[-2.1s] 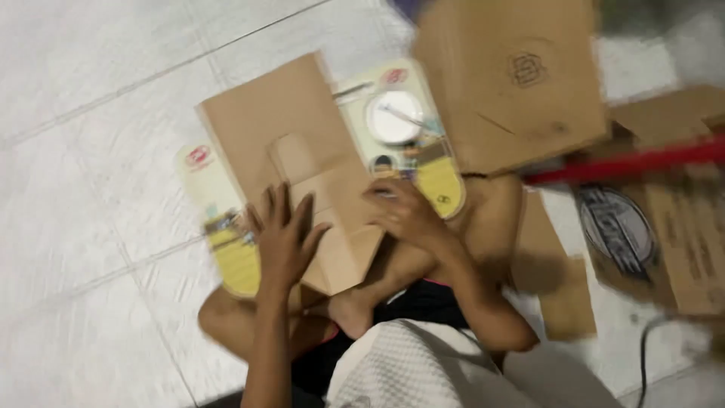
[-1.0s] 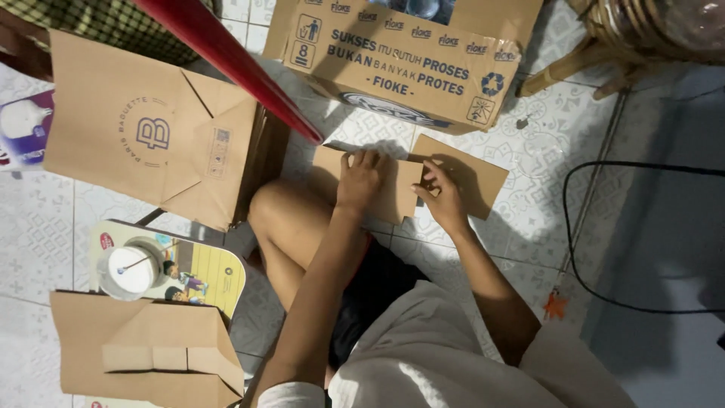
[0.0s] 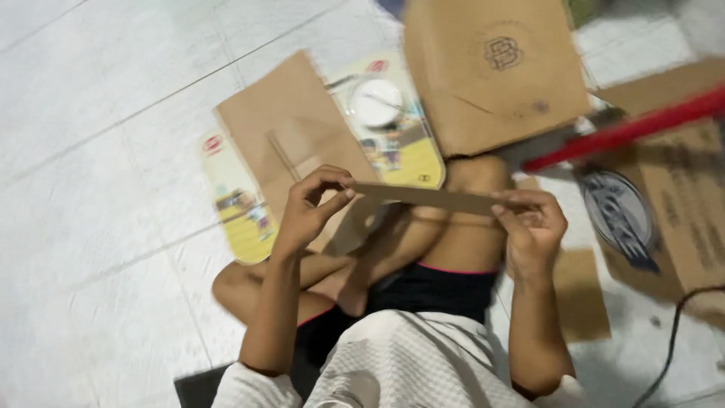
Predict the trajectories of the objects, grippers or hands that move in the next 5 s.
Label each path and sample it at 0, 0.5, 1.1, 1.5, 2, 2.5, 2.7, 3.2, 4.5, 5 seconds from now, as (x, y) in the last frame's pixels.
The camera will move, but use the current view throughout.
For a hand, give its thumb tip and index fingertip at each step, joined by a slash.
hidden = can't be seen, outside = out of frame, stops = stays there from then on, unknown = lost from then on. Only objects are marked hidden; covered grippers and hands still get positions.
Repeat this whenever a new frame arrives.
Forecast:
unfinished brown paper bag: (297, 150) (297, 150) (297, 150) (297, 150) (398, 142) (397, 139) (399, 139) (388, 132) (409, 135) (410, 131)
rectangular cardboard insert: (428, 198) (433, 200) (445, 185) (473, 174) (481, 185) (406, 186) (424, 182) (389, 179) (410, 183) (409, 178)
left hand: (354, 195)/(352, 180) (352, 191)/(363, 220) (373, 167)/(369, 156) (396, 195)/(400, 174) (389, 208)/(372, 197) (387, 194)/(380, 182) (385, 199)/(384, 182) (381, 186)/(381, 172) (376, 203)/(396, 153) (374, 197)/(400, 153)
right hand: (494, 204)/(513, 200) (488, 224)/(495, 235) (513, 183)/(519, 184) (519, 193)/(526, 183) (517, 209)/(523, 200) (427, 210)/(433, 185) (443, 209)/(453, 187) (402, 216)/(412, 184) (415, 235)/(495, 185) (412, 209)/(447, 170)

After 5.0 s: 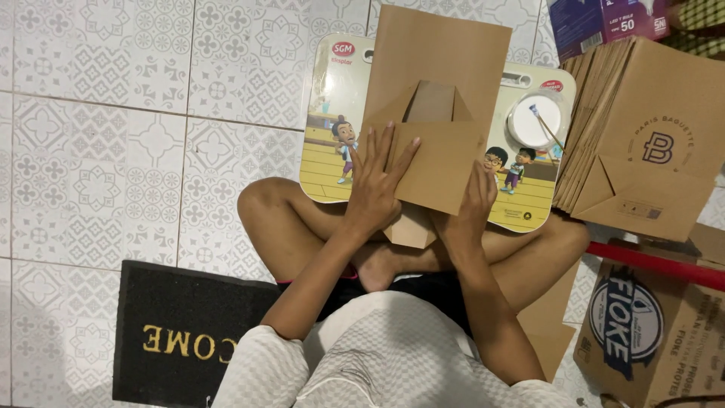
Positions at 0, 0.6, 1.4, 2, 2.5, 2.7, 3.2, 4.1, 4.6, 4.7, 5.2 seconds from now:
unfinished brown paper bag: (433, 116) (435, 117) (435, 114) (429, 113) (428, 113) (427, 110) (423, 112) (426, 118) (413, 123) (410, 124) (402, 131)
rectangular cardboard insert: (424, 165) (429, 170) (428, 166) (424, 163) (424, 159) (424, 154) (420, 158) (423, 159) (428, 168) (426, 172) (421, 184)
left hand: (387, 183)/(419, 139) (395, 196)/(429, 151) (447, 188)/(463, 181) (444, 180)/(473, 151) (446, 189)/(473, 159) (456, 177)/(489, 162) (450, 202)/(475, 160) (414, 159)/(418, 136) (424, 157)/(428, 145) (422, 162)/(441, 145) (427, 163)/(430, 146)
right hand: (423, 198)/(462, 159) (485, 183)/(506, 163) (495, 187)/(499, 164) (487, 183)/(497, 163) (483, 180)/(488, 161) (491, 179)/(495, 160) (485, 176)/(490, 158) (432, 186)/(459, 158) (449, 191)/(466, 164) (488, 182)/(501, 170) (543, 166)/(558, 165)

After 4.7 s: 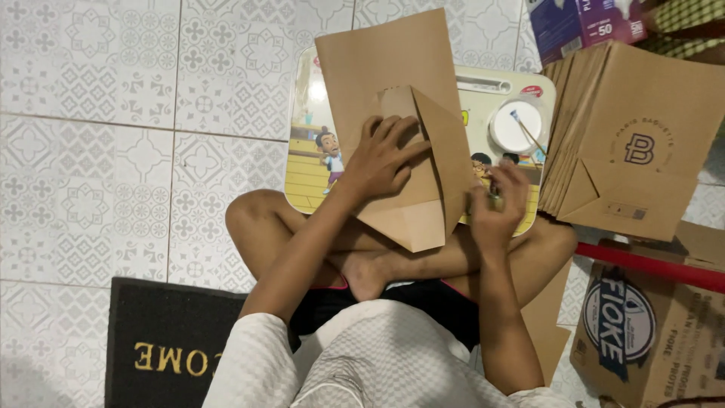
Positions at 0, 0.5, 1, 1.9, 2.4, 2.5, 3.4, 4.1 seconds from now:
unfinished brown paper bag: (397, 127) (387, 135) (379, 141) (377, 139) (375, 135) (374, 133) (375, 146) (377, 157)
rectangular cardboard insert: (415, 173) (410, 185) (407, 186) (405, 184) (403, 184) (403, 182) (407, 189) (416, 179)
small glue brush: (529, 134) (526, 141) (534, 138) (507, 149) (507, 145) (518, 142) (531, 147) (443, 181)
left hand: (411, 165)/(428, 147) (415, 165)/(418, 149) (403, 167)/(405, 148) (407, 162)/(407, 139) (403, 161)/(402, 136) (401, 160)/(401, 135) (405, 164)/(400, 137) (404, 138)/(406, 127)
right hand: (476, 182)/(488, 170) (529, 164)/(543, 163) (543, 155)/(555, 150) (516, 162)/(520, 159) (516, 165)/(523, 161) (524, 165)/(530, 162) (545, 172)/(550, 168) (461, 204)/(463, 198)

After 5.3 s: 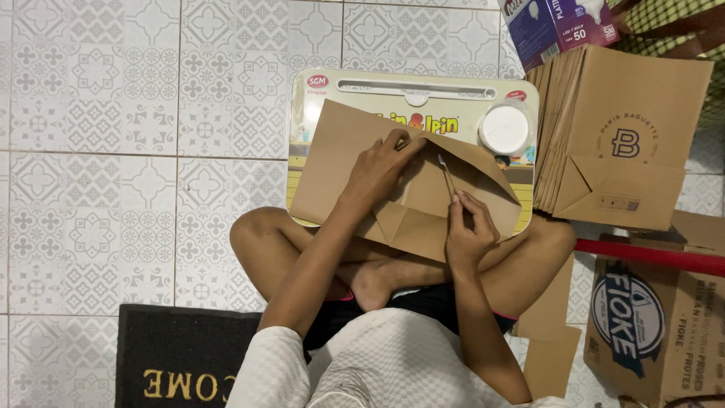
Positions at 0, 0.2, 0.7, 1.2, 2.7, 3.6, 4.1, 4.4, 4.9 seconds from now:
small glue brush: (449, 180) (450, 179) (452, 179) (462, 184) (474, 182) (477, 184) (470, 185) (476, 187) (475, 181)
left hand: (411, 164)/(422, 146) (419, 175)/(430, 132) (416, 175)/(428, 127) stops
right hand: (457, 196)/(459, 194) (457, 194)/(459, 192) (457, 194)/(458, 194) (466, 199)/(467, 199) (475, 202)/(473, 200) (478, 199)/(477, 198) (471, 204)/(470, 204) (477, 203)/(477, 202) (476, 197)/(474, 195)

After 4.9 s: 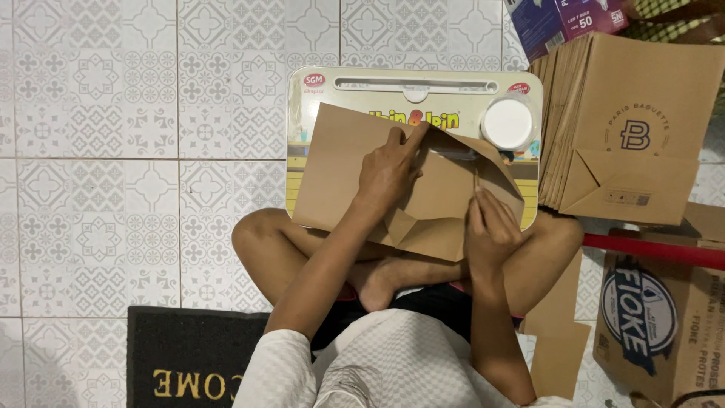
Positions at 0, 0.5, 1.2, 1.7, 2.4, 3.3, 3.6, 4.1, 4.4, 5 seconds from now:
unfinished brown paper bag: (402, 181) (399, 185) (381, 160) (375, 157) (379, 152) (382, 151) (382, 150) (382, 151) (381, 153) (397, 164)
rectangular cardboard insert: (437, 189) (436, 192) (406, 198) (400, 194) (405, 191) (414, 187) (416, 186) (417, 186) (417, 187) (439, 176)
small glue brush: (476, 177) (473, 188) (449, 210) (425, 214) (425, 206) (420, 210) (422, 211) (420, 211) (444, 200) (446, 194)
left hand: (417, 174)/(426, 119) (403, 177)/(422, 132) (396, 170)/(394, 151) (383, 202)/(375, 182) (393, 163)/(388, 150) (386, 165)/(406, 121) (387, 166)/(406, 121) (386, 166)/(403, 121) (385, 166)/(401, 119) (399, 174)/(392, 127)
right hand: (477, 194)/(475, 191) (479, 209)/(477, 205) (462, 235)/(468, 232) (436, 231)/(438, 233) (430, 225)/(435, 220) (426, 224)/(428, 226) (432, 227)/(433, 227) (429, 226)/(429, 226) (453, 215)/(453, 220) (457, 206)/(458, 207)

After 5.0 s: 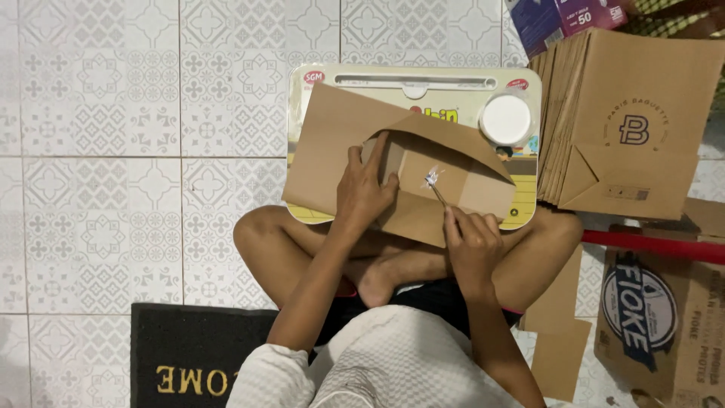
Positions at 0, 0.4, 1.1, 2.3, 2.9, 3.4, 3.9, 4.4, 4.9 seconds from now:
small glue brush: (439, 197) (451, 194) (431, 196) (515, 144) (513, 131) (438, 192) (456, 189) (459, 192) (439, 194)
left hand: (393, 177)/(385, 131) (394, 181)/(381, 139) (382, 180)/(367, 145) stops
right hand: (451, 209)/(452, 210) (458, 206)/(459, 206) (441, 209)/(439, 215) (524, 161)/(523, 167) (524, 153)/(526, 151) (447, 205)/(446, 203) (462, 203)/(461, 206) (464, 205)/(463, 213) (450, 209)/(448, 214)

